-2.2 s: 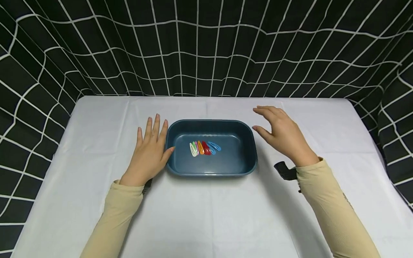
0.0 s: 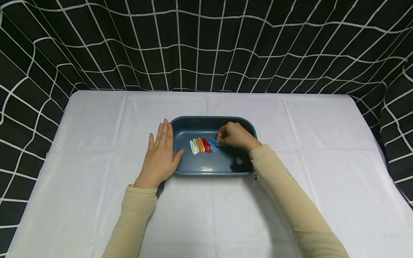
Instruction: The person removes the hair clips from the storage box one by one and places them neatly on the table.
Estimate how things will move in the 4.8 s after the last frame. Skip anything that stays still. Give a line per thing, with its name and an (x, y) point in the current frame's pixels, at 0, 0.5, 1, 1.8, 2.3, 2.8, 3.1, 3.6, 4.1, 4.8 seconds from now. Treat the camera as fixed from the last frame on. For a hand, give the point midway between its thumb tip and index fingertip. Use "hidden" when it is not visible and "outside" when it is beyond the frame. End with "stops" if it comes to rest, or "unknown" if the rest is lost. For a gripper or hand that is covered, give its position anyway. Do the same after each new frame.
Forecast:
blue hair clip: (215, 143) (216, 141) (218, 136) (230, 125) (244, 125) (247, 126) (248, 125) (256, 124) (260, 125) (266, 126)
right hand: (226, 143) (229, 141) (230, 136) (240, 127) (251, 128) (253, 129) (255, 129) (261, 128) (265, 129) (271, 131)

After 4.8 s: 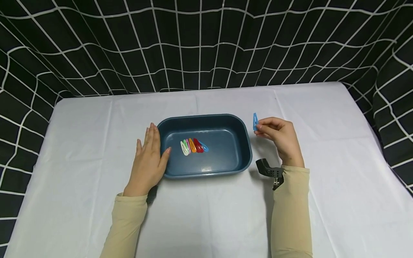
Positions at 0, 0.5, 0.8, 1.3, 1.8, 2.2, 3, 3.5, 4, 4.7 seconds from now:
blue hair clip: (255, 122) (259, 122) (257, 125) (254, 132) stops
right hand: (261, 126) (264, 126) (263, 129) (261, 134) (261, 135) (261, 135) (263, 135) (263, 134) (266, 129) (266, 124)

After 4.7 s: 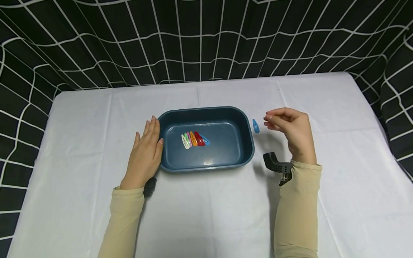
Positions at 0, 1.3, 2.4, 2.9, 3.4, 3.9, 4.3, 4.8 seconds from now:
right hand: (270, 117) (245, 121) (219, 118) (213, 126) (213, 133) (215, 136) stops

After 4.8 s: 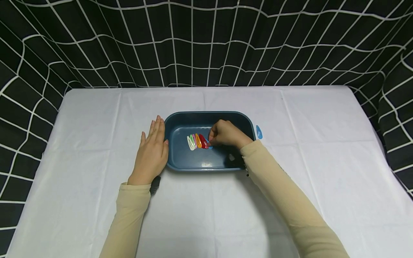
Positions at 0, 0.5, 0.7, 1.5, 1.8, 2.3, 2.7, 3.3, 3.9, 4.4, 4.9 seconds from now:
blue hair clip: (209, 142) (208, 139) (208, 137) (207, 133) (210, 129) (216, 121) (220, 121) (226, 122) (229, 121) (242, 117) (252, 116)
right hand: (219, 142) (220, 141) (220, 140) (221, 134) (222, 131) (226, 125) (229, 125) (234, 127) (237, 126) (248, 123) (258, 120)

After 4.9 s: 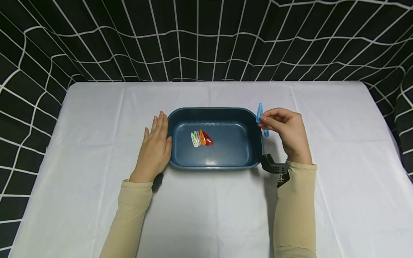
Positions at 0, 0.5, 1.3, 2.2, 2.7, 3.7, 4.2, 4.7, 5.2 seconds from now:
blue hair clip: (259, 113) (267, 114) (276, 117) (274, 126) (272, 128) stops
right hand: (265, 118) (273, 119) (280, 121) (278, 129) stops

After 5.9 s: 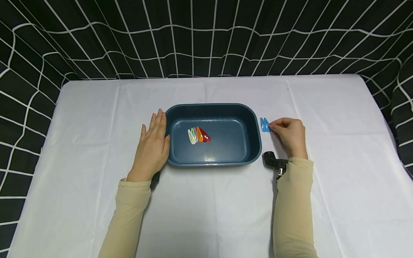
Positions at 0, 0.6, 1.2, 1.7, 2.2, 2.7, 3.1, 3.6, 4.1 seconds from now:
right hand: (274, 126) (273, 127) (275, 125) (278, 122) (276, 116) (266, 117) (261, 117) (256, 118) (250, 119)

